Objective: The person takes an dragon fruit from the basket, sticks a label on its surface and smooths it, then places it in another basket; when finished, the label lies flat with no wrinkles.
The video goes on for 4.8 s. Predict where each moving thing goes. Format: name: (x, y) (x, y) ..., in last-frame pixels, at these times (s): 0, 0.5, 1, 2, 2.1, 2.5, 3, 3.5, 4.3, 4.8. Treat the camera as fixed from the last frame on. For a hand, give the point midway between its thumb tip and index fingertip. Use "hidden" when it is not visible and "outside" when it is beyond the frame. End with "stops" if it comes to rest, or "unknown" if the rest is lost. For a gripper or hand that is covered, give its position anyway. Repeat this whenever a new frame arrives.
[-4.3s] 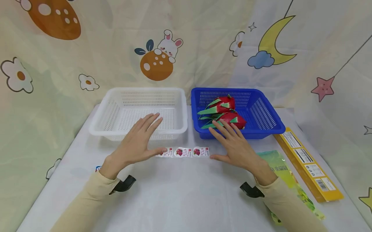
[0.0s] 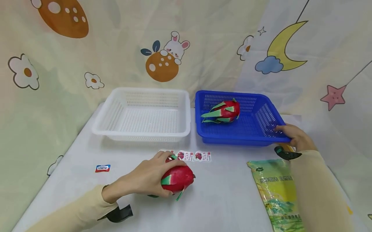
white and red fruit label: (203, 156) (203, 156) (203, 156) (199, 156) (198, 155) (198, 154) (198, 154) (200, 156) (210, 152) (211, 149)
left hand: (180, 180) (180, 183) (178, 186) (175, 187) (175, 187) (175, 188) (174, 185) stops

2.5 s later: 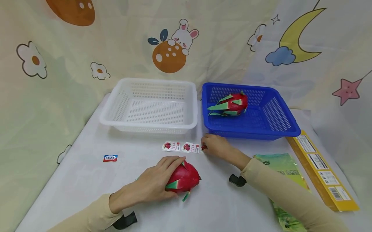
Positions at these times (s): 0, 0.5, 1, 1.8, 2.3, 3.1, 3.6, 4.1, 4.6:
white and red fruit label: (204, 148) (204, 148) (206, 149) (218, 146) (218, 143) (204, 168) (189, 179) stops
right hand: (205, 150) (206, 150) (208, 149) (216, 147) (218, 145) (206, 164) (192, 176) (189, 169) (188, 167)

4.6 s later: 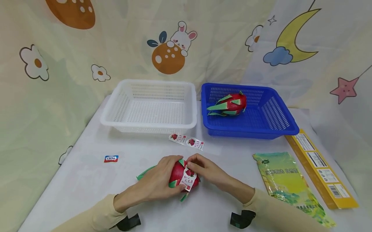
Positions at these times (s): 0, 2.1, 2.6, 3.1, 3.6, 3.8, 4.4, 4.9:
red dragon fruit: (180, 175) (169, 178) (175, 158) (167, 89) (161, 101) (160, 104) stops
white and red fruit label: (188, 178) (184, 178) (192, 160) (175, 86) (165, 97) (165, 100) stops
left hand: (184, 175) (116, 107) stops
right hand: (187, 166) (174, 176) (181, 156) (171, 85) (164, 97) (164, 101) (165, 100) (165, 96)

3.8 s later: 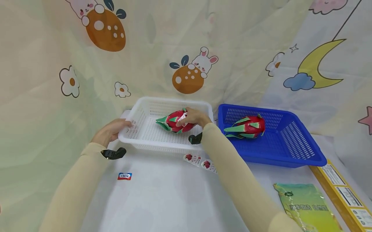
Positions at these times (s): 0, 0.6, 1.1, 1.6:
right hand: (181, 118) (182, 116) (183, 113) (194, 112)

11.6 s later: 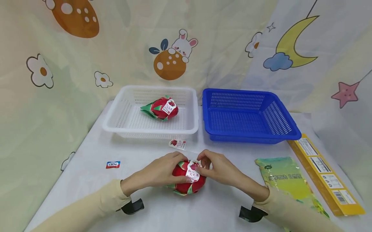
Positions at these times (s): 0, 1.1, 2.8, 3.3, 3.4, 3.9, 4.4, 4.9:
red dragon fruit: (185, 178) (185, 177) (181, 178) (179, 163) (175, 150) (159, 112) (158, 120) (160, 121)
white and red fruit label: (194, 171) (194, 172) (192, 174) (189, 157) (187, 145) (167, 103) (164, 114) (168, 117)
left hand: (190, 173) (190, 173) (119, 113) stops
right hand: (198, 167) (195, 172) (189, 179) (187, 162) (185, 149) (167, 109) (164, 118) (167, 120)

